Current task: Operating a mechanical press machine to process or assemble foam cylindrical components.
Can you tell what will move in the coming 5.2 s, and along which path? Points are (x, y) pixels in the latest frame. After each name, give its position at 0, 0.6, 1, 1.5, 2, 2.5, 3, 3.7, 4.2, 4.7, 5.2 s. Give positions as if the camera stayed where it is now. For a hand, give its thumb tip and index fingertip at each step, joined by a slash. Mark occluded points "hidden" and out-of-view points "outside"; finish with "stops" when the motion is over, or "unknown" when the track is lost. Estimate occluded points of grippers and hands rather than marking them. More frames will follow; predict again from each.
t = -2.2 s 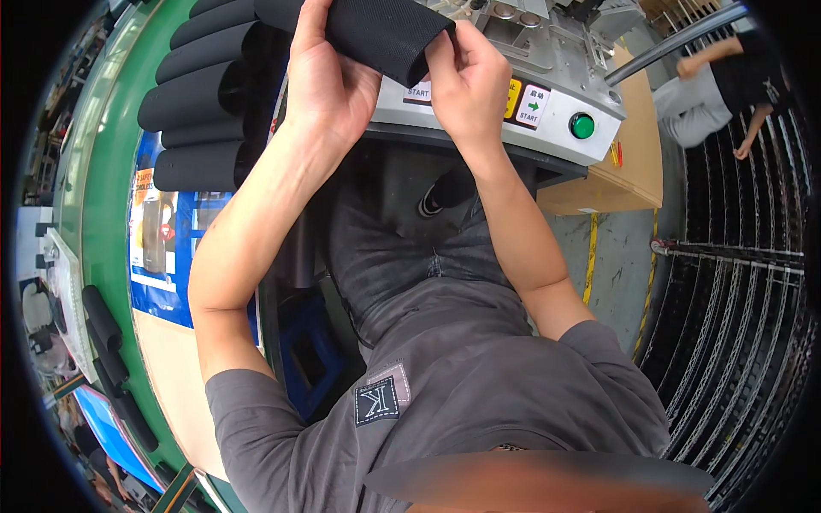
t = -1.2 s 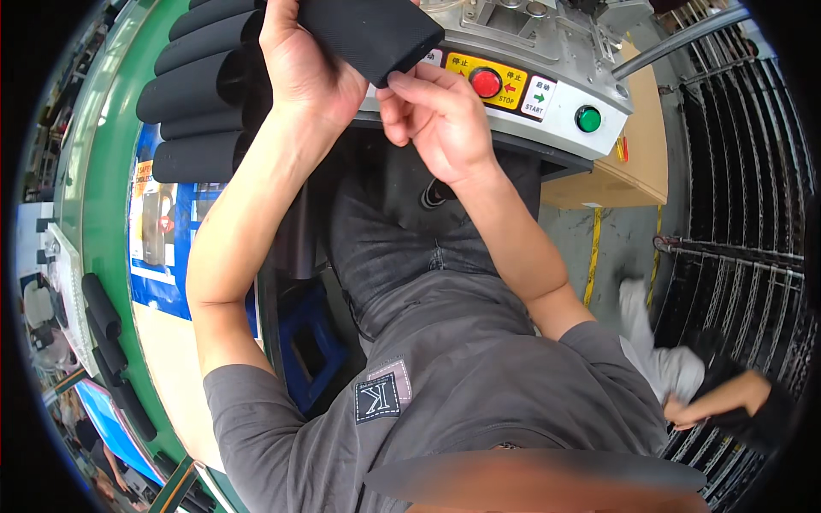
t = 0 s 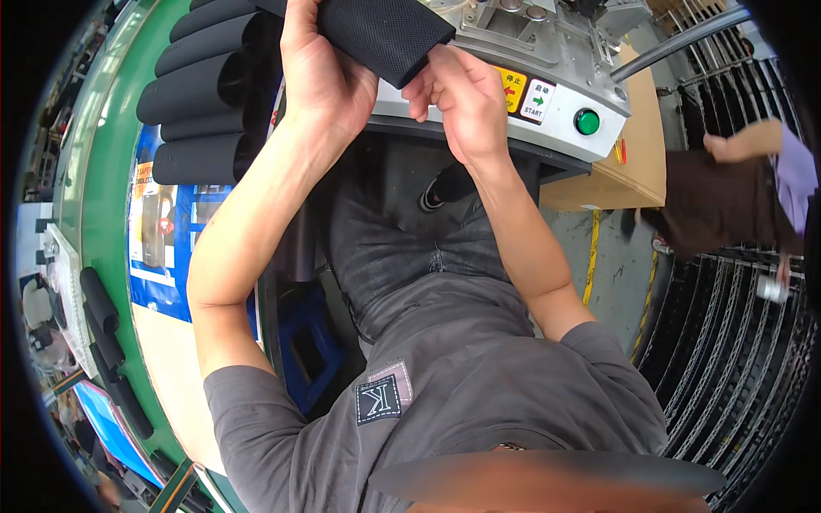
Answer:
black fabric-covered sleeve: (367, 31) (369, 33) (362, 22) outside (182, 158) (187, 126) (182, 144) (207, 70) (214, 45) (219, 36) (223, 26)
stacked row of black sleeves: (208, 80) (208, 80) (208, 80) (208, 80) (208, 80) (208, 80) (230, 7) outside (212, 22) outside outside
left hand: outside outside outside outside (166, 200)/(165, 124) (178, 184)/(193, 114) (187, 194)/(169, 118) (208, 119)/(195, 48) (217, 89)/(203, 30) (216, 107)/(184, 72) (233, 79)/(204, 30)
right hand: (428, 63)/(415, 76) (422, 70)/(405, 80) (423, 66)/(415, 87) (414, 115)/(392, 120) (397, 181)/(396, 193) (397, 184)/(398, 194) (388, 191)/(388, 199) (383, 202)/(380, 200) (401, 198)/(391, 192) (434, 160)/(425, 155) (461, 152)/(457, 142)

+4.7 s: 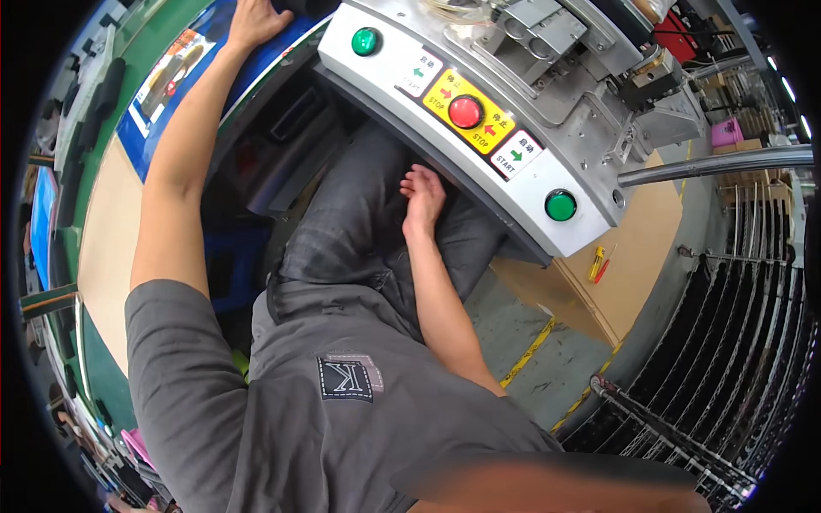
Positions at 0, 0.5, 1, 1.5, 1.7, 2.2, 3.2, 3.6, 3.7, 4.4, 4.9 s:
left hand: (274, 22)/outside (296, 6)/outside (298, 5)/outside (300, 2)/outside (297, 4)/outside (292, 9)/outside (279, 21)/outside (286, 19)/outside (287, 18)/outside outside outside
right hand: (415, 175)/(411, 166) (447, 183)/(449, 173) (425, 194)/(423, 188) (406, 192)/(404, 189) (394, 197)/(393, 196) (391, 206)/(391, 208) (393, 199)/(390, 204) (386, 208)/(388, 213) (384, 203)/(388, 208) (411, 188)/(404, 193) (406, 190)/(401, 195)

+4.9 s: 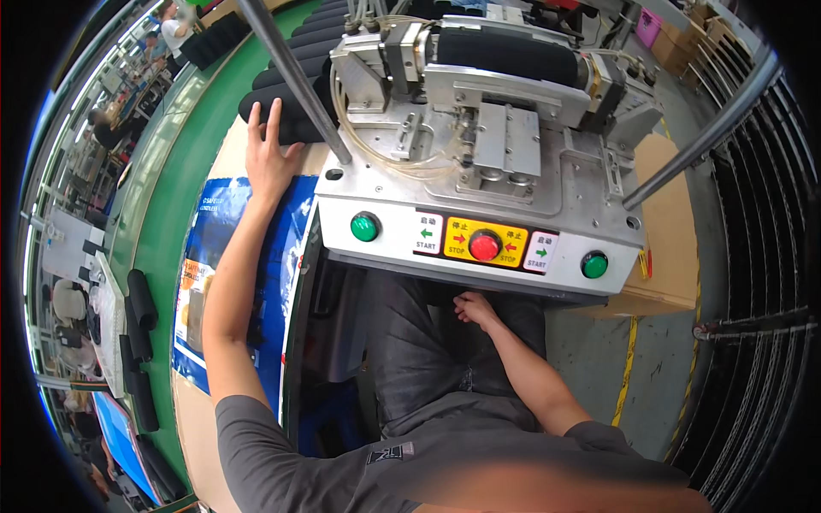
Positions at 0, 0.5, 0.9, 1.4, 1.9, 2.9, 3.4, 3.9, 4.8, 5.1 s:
black fabric-covered sleeve: (141, 299) (141, 299) (141, 299) (141, 299) (141, 299) (141, 299) (141, 299) (144, 274) (429, 287) (421, 283)
left hand: (294, 145)/(277, 102) (294, 144)/(274, 109) (293, 148)/(288, 137) (304, 150)/(300, 151) (299, 150)/(296, 150) (306, 149)/(298, 146) (304, 146)/(293, 140) (153, 273)/(138, 286) (406, 339)/(409, 255) (411, 337)/(407, 278)
right hand: (455, 298)/(453, 304) (460, 300)/(458, 305) (454, 298)/(452, 303) (455, 295)/(453, 300) (454, 301)/(453, 306) (455, 298)/(453, 304) (459, 297)/(458, 301) (462, 293)/(461, 294) (419, 362)/(424, 291) (409, 348)/(420, 275)

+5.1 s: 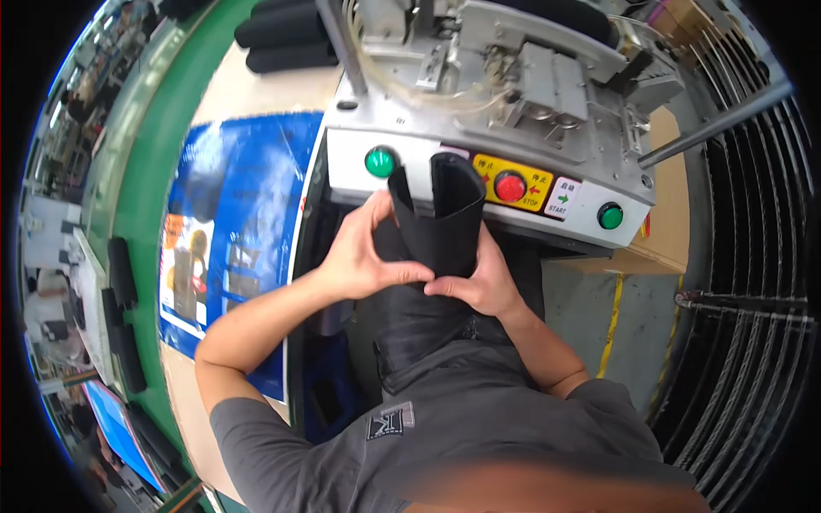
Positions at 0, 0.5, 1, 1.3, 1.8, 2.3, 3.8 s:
black fabric-covered sleeve: (440, 224) (573, 241) (667, 175) outside outside outside hidden
black fabric-covered sleeve: (554, 13) (549, 4) (528, 11) (429, 270) (445, 267) (442, 265) (387, 211)
left hand: (433, 282)/(428, 219) (537, 14)/outside (481, 50)/outside (412, 289)/(439, 239) (408, 287)/(425, 248) (411, 285)/(427, 246) (371, 232)/(376, 187)
right hand: (427, 295)/(437, 217) (590, 284)/(536, 218) (642, 227)/(667, 159) (585, 39)/outside (552, 14)/outside (549, 13)/outside (583, 216)/(589, 192)

